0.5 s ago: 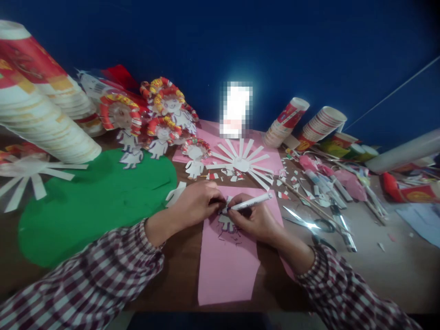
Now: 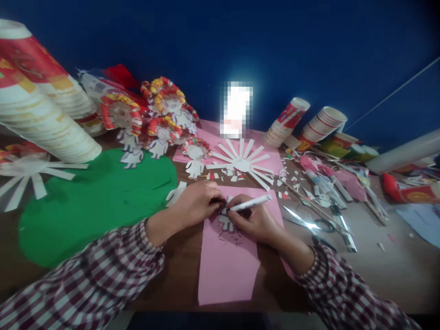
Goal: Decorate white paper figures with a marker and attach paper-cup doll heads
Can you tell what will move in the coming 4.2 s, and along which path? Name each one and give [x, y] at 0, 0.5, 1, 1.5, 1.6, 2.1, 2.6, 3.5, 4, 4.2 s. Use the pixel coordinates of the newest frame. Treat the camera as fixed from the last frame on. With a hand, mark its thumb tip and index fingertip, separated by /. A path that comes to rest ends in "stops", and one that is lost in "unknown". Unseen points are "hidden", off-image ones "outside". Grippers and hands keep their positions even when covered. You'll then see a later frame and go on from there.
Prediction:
white marker pen: [250, 203] [250, 203] [258, 198] [257, 204] [254, 205] [259, 198] [258, 199] [253, 200] stops
right hand: [230, 212]/[228, 210] [229, 212]/[228, 211] [234, 208]/[235, 206] [232, 213]/[232, 211] [232, 213]/[231, 211] [235, 208]/[237, 205] [234, 208]/[234, 205] stops

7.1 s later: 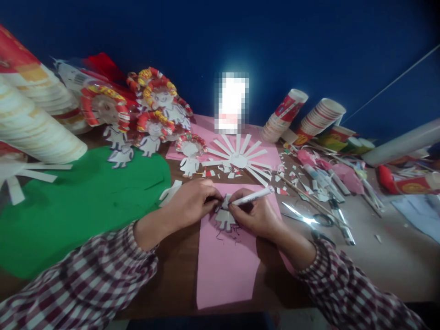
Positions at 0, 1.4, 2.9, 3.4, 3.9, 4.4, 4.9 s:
white marker pen: [251, 197] [251, 197] [274, 193] [257, 200] [253, 202] stops
right hand: [230, 207]/[230, 205] [229, 208]/[230, 208] [246, 193]/[246, 190] [227, 211]/[233, 212] [225, 210]/[231, 214] stops

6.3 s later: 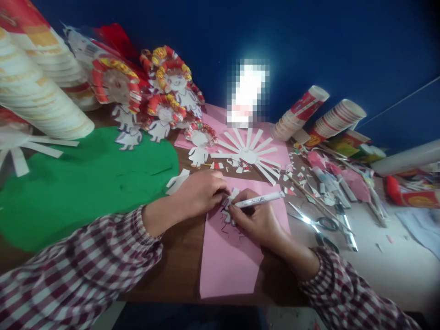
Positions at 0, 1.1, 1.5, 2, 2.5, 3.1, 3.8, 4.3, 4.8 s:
white marker pen: [258, 200] [256, 201] [255, 201] [256, 201] [257, 200] [259, 199] [275, 186] [285, 191] [269, 196]
left hand: [224, 194]/[229, 196] [224, 194]/[228, 196] [224, 194]/[228, 197] [225, 194]/[229, 196] [224, 195]/[229, 196] [223, 194]/[228, 195] [224, 193]/[230, 195] [226, 191]/[230, 190] [239, 205]/[236, 205]
right hand: [230, 206]/[235, 208] [228, 210]/[231, 211] [228, 210]/[231, 210] [229, 210]/[232, 211] [230, 212]/[234, 212] [233, 213]/[236, 212] [259, 190]/[260, 194] [259, 182]/[257, 176] [255, 179]/[248, 174]

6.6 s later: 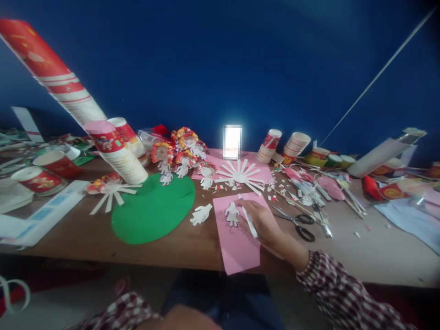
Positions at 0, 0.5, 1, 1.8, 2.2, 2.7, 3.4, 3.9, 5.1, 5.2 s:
white marker pen: [249, 222] [251, 254] [254, 251] [252, 228] [260, 201] [257, 201] stops
white paper figure with purple outline: [232, 214] [232, 214] [232, 214] [233, 207] stops
right hand: [241, 215]/[234, 204] [244, 245]/[235, 233] [246, 242]/[238, 229] [251, 222]/[242, 213] [248, 200]/[243, 197] [243, 201]/[245, 202] stops

